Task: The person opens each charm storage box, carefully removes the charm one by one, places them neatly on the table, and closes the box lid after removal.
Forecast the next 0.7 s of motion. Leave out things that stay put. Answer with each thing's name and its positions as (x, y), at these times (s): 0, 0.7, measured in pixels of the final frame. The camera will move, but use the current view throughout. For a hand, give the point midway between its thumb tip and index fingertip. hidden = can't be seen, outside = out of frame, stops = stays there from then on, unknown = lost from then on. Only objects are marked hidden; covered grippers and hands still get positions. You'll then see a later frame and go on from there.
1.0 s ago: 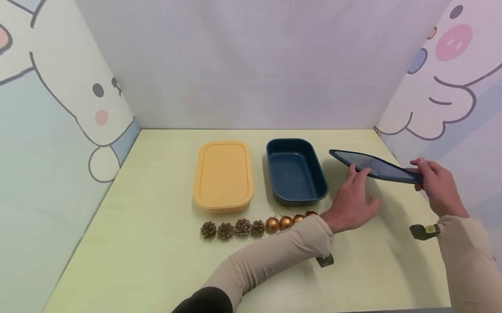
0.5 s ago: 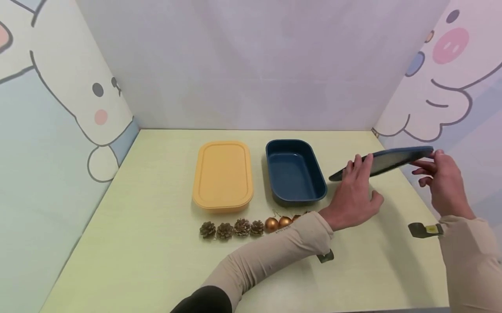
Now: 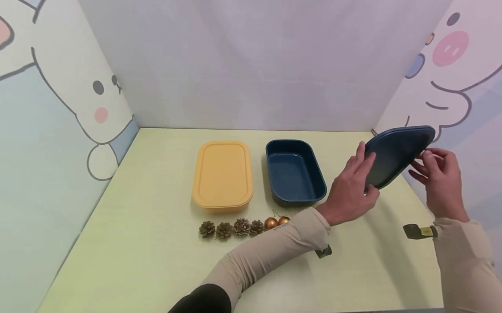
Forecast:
dark blue box lid: (395, 156) (363, 153)
left hand: (377, 169) (345, 148)
right hand: (431, 152) (392, 146)

